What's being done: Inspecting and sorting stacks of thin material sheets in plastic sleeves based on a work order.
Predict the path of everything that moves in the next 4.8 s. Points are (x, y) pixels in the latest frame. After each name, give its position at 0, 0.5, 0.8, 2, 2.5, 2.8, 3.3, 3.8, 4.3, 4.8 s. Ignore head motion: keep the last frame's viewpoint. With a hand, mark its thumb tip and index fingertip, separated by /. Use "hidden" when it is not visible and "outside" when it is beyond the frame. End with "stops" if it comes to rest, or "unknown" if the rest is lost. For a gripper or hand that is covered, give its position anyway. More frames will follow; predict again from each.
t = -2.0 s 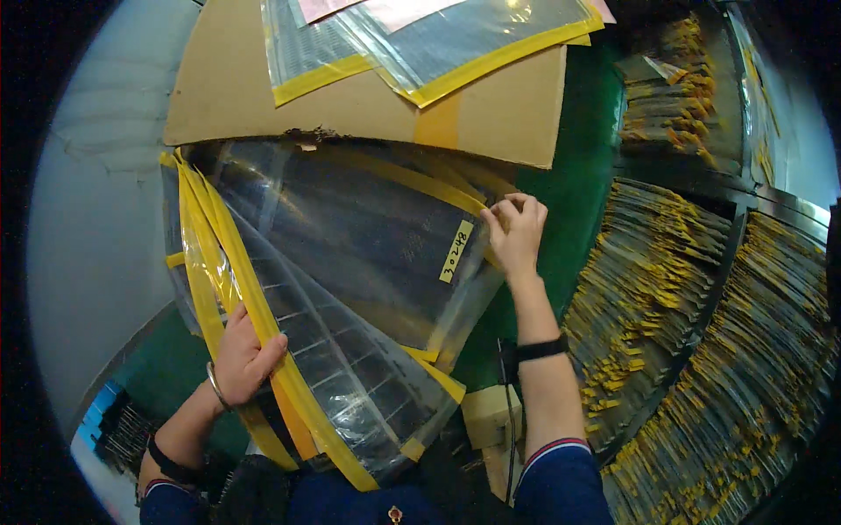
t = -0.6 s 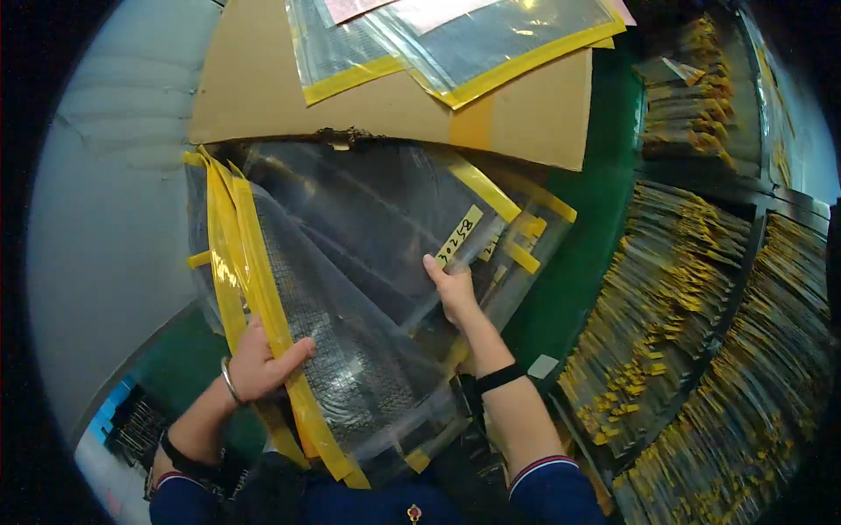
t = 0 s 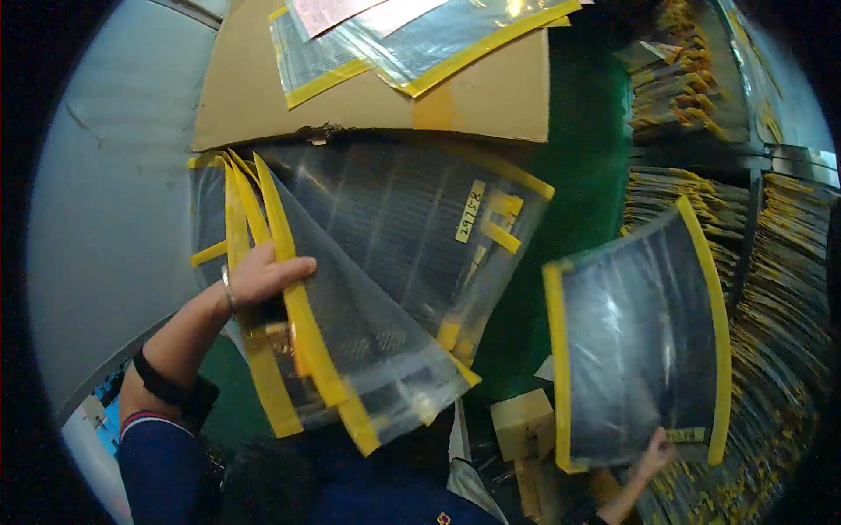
bunch of yellow-edged plastic sleeves: (296, 328) (388, 262) (400, 268) (315, 293) (408, 250) (384, 203) (380, 199) (402, 236) (314, 340) (317, 360)
yellow-edged sleeve 30258: (637, 348) (597, 396) (477, 416) (350, 350) (306, 280) (335, 284) (343, 280) (332, 292) (331, 378) (323, 396)
left hand: (309, 264)/(298, 273) (390, 186)/(383, 197) (378, 202)/(384, 202) (335, 249)/(322, 248) (263, 256)/(246, 213) (354, 266)/(332, 204) (231, 257)/(209, 264) (354, 172)/(353, 158) (310, 290)/(296, 281) (312, 307)/(322, 288)
right hand: (660, 429)/(660, 432) (672, 470)/(666, 464) (587, 403)/(563, 401) (455, 334)/(461, 283) (446, 286)/(464, 252) (458, 275)/(475, 256) (464, 270)/(476, 260) (447, 327)/(460, 311) (448, 360)/(434, 343) (490, 343)/(465, 323)

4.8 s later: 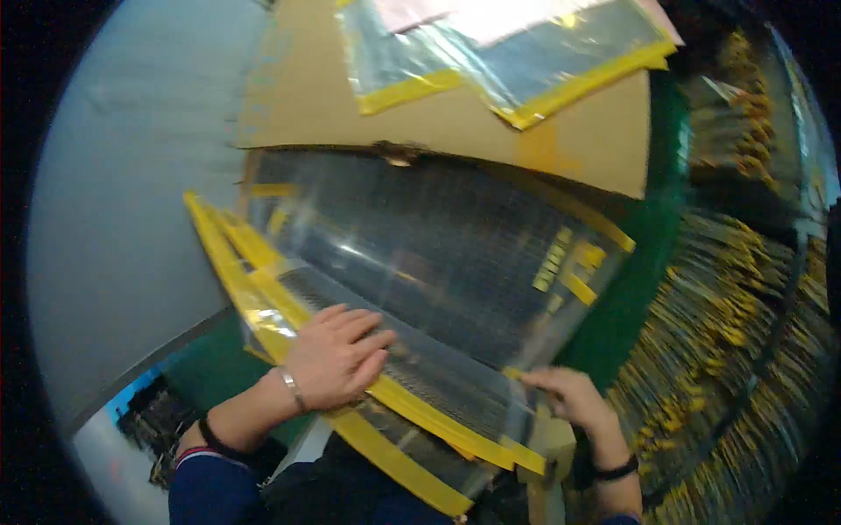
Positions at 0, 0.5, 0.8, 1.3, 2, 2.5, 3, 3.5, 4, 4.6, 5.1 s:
bunch of yellow-edged plastic sleeves: (374, 407) (389, 402) (393, 400) (402, 411) (375, 407) (380, 414) (361, 390) (422, 450) (341, 422) (408, 445) (414, 436)
yellow-edged sleeve 29758: (427, 262) (433, 261) (439, 260) (421, 272) (433, 332) (425, 323) (383, 358) (383, 384) (374, 394) (391, 416) hidden
yellow-edged sleeve 30227: hidden hidden hidden (523, 281) (523, 281) (490, 274) (444, 328) (394, 329) (386, 349) (373, 336) (275, 303)
yellow-edged sleeve 30262: hidden hidden hidden hidden hidden hidden (431, 264) (431, 264) (431, 264) (399, 254) (396, 324)
left hand: (378, 357)/(389, 336) (367, 361)/(380, 339) (370, 356)/(379, 335) (381, 362)/(389, 295) (399, 338)/(431, 289) (384, 344)/(406, 328) (393, 306)/(424, 261) (419, 375)/(414, 372) (369, 331)/(371, 292) (368, 367)/(369, 333) (366, 367)/(375, 305)
right hand: (548, 390)/(528, 371) (573, 242)/(585, 239) (583, 227)/(583, 224) (513, 351)/(504, 327) (465, 429)/(457, 400) (568, 307)/(580, 293) (456, 420)/(463, 421) (565, 343)/(533, 317) (457, 427)/(425, 368) (511, 225)/(527, 196) (474, 400)/(479, 397)

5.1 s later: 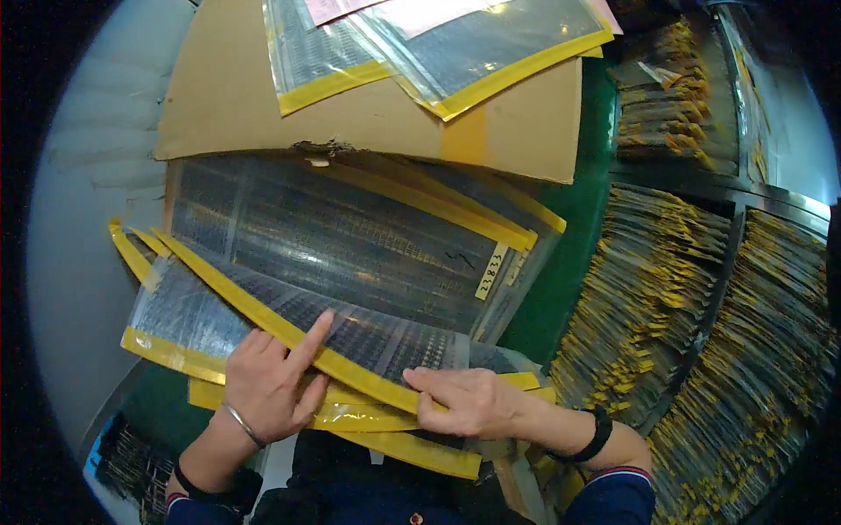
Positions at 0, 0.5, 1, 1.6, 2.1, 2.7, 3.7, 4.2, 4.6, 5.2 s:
bunch of yellow-edged plastic sleeves: (381, 444) (385, 472) (395, 472) (389, 463) (371, 459) (367, 467) (352, 473) (356, 382) (254, 287) (254, 287)
yellow-edged sleeve 30227: (217, 328) (195, 331) (187, 330) (187, 328) (184, 331) (177, 339) (170, 330) hidden hidden hidden
yellow-edged sleeve 30262: (342, 335) (328, 362) (326, 359) (306, 363) (344, 434) (346, 440) hidden hidden hidden hidden
yellow-edged sleeve 23833: (361, 243) (359, 253) (352, 256) (345, 325) (321, 353) (337, 373) (360, 430) hidden hidden hidden
small yellow-edged sleeve 28608: hidden hidden hidden (349, 265) (349, 265) (349, 265) (306, 319) (337, 273) (405, 279) (424, 417)
left hand: (318, 381)/(317, 317) (299, 410)/(299, 365) (302, 418)/(296, 364) (290, 379)/(289, 348) (281, 375)/(262, 348) (286, 408)/(292, 366) (291, 404)/(276, 376) (306, 341)/(329, 310) (347, 309)/(350, 285) (306, 398)/(307, 362)
right hand: (431, 398)/(435, 395) (506, 251)/(517, 230) (507, 238)/(512, 226) (445, 420)/(451, 412) (454, 446)/(452, 439) (464, 368)/(463, 357) (399, 421)/(404, 410) (413, 370)/(424, 361) (477, 370)/(478, 366) (507, 391)/(506, 373)

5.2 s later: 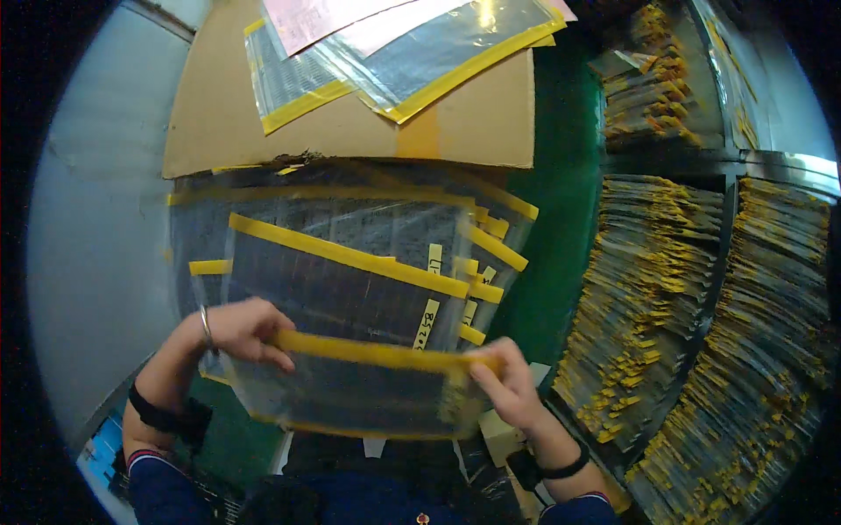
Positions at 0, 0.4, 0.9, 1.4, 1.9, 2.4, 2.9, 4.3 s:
bunch of yellow-edged plastic sleeves: (355, 230) (385, 247) (391, 244) (362, 300) (342, 335) (317, 376) (309, 372) (279, 335)
yellow-edged sleeve 30262: hidden hidden hidden hidden (378, 279) (343, 312) (326, 313) hidden
yellow-edged sleeve 23833: hidden hidden hidden hidden (412, 250) (412, 250) (355, 249) (303, 295)
small yellow-edged sleeve 28608: (368, 383) (328, 326) stops
left hand: (282, 378)/(288, 349) (413, 206)/(400, 178) (419, 195)/(398, 188) (353, 274)/(352, 244) (334, 309)/(346, 268) (337, 344)/(331, 317) (342, 359)/(333, 301) (322, 352)/(341, 302)
right hand: (472, 373)/(472, 355) (481, 256)/(492, 245) (473, 263)/(486, 257) (447, 380)/(449, 376) (442, 394)/(442, 390) (455, 407)/(457, 394) (470, 226)/(479, 210) (416, 358)/(395, 343)

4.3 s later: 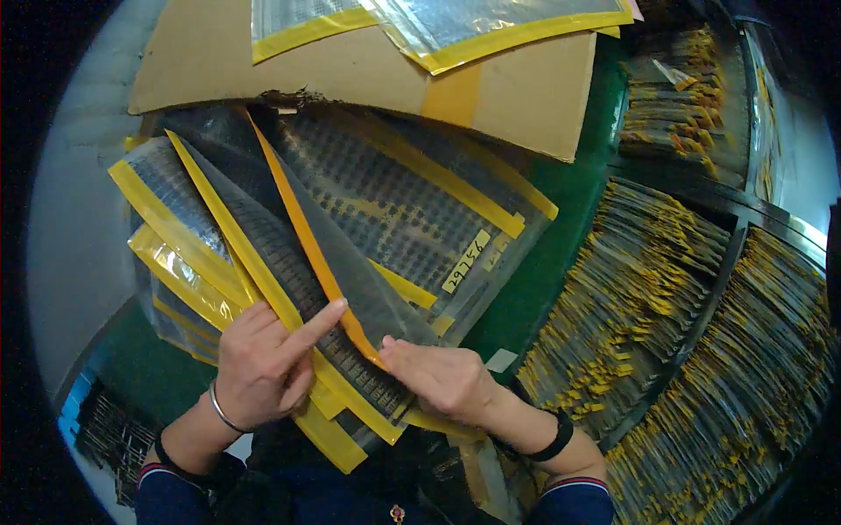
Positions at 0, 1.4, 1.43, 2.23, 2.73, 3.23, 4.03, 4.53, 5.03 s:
bunch of yellow-edged plastic sleeves: (250, 341) (197, 351) (198, 351) (174, 309) (179, 318) (169, 296) (173, 317) (170, 310) (170, 307)
yellow-edged sleeve 23833: (282, 282) (177, 266) (178, 265) (175, 268) hidden hidden hidden hidden hidden
orange-edged sleeve 19038: (335, 269) (287, 340) (289, 340) (277, 336) (272, 332) (253, 296) (216, 268) (199, 262) (201, 261)
small yellow-edged sleeve 30255: (401, 289) (352, 295) (354, 295) (338, 330) (341, 344) (327, 353) hidden hidden hidden
yellow-edged sleeve with dotted sheet 29756: (388, 210) (388, 210) (388, 210) (388, 210) (388, 210) (363, 244) (302, 293) (280, 296) (281, 296)
left hand: (302, 356)/(333, 301) (224, 362)/(212, 360) (224, 362)/(213, 360) (219, 364)/(205, 363) (266, 388)/(340, 351) (267, 418)/(315, 375) (273, 410)/(302, 368) (243, 422)/(257, 384) (241, 421)/(253, 389)
right hand: (414, 370)/(392, 351) (443, 300)/(445, 295) (433, 302)/(438, 296) (369, 388)/(370, 386) (355, 397)/(356, 394) (499, 237)/(518, 213) (310, 428)/(294, 419) (454, 222)/(455, 210) (396, 240)/(402, 233)

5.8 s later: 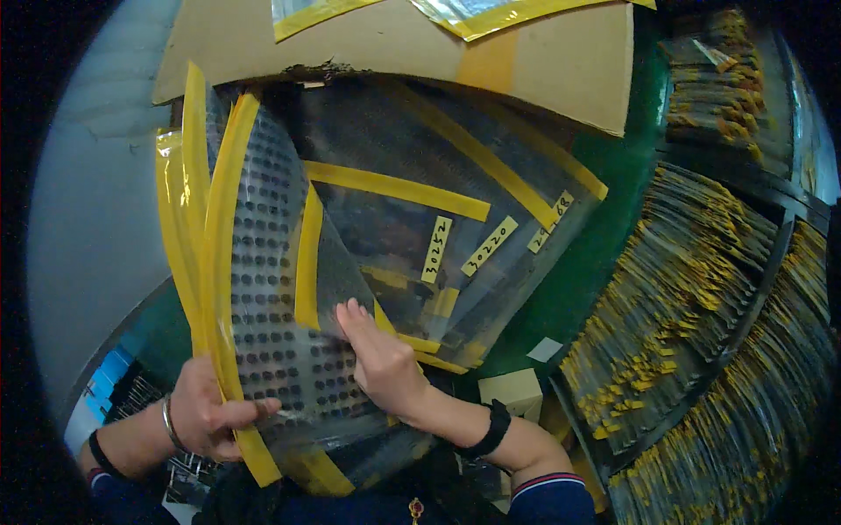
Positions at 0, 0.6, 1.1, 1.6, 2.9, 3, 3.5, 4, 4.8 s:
bunch of yellow-edged plastic sleeves: (187, 282) (202, 294) (218, 254) (186, 306) (173, 257) (171, 251) (177, 240) stops
yellow-edged sleeve with dotted sheet 29756: (276, 289) (309, 298) (289, 322) (272, 346) (278, 368) (279, 370) (268, 375) (279, 376) (287, 390)
small yellow-edged sleeve 22413: (335, 276) (396, 250) (348, 273) (324, 295) (285, 301) (284, 295) hidden hidden hidden
small yellow-edged sleeve 30252: (394, 249) (394, 249) (394, 249) (394, 249) (339, 300) (339, 300) hidden hidden hidden
yellow-edged sleeve 30220: (434, 164) (434, 164) (434, 164) (434, 164) (412, 218) (404, 218) (360, 254) (360, 259) (369, 258)
yellow-edged sleeve 29468: (562, 203) (562, 203) (562, 203) (562, 203) (562, 203) (562, 203) (562, 203) (454, 219) (465, 234)
left hand: (267, 438)/(276, 406) (277, 428)/(286, 400) (223, 384)/(262, 343) (291, 282)/(307, 237) (281, 325)/(301, 296) (289, 325)/(301, 298) (297, 311)/(295, 297) (292, 302)/(295, 289) (295, 304)/(302, 286)
right hand: (370, 341)/(349, 301) (448, 257)/(448, 250) (376, 349)/(355, 305) (351, 364)/(328, 324) (528, 222)/(549, 205) (513, 243)/(522, 227) (314, 356)/(312, 346) (575, 209)/(591, 189) (526, 257)/(524, 239)

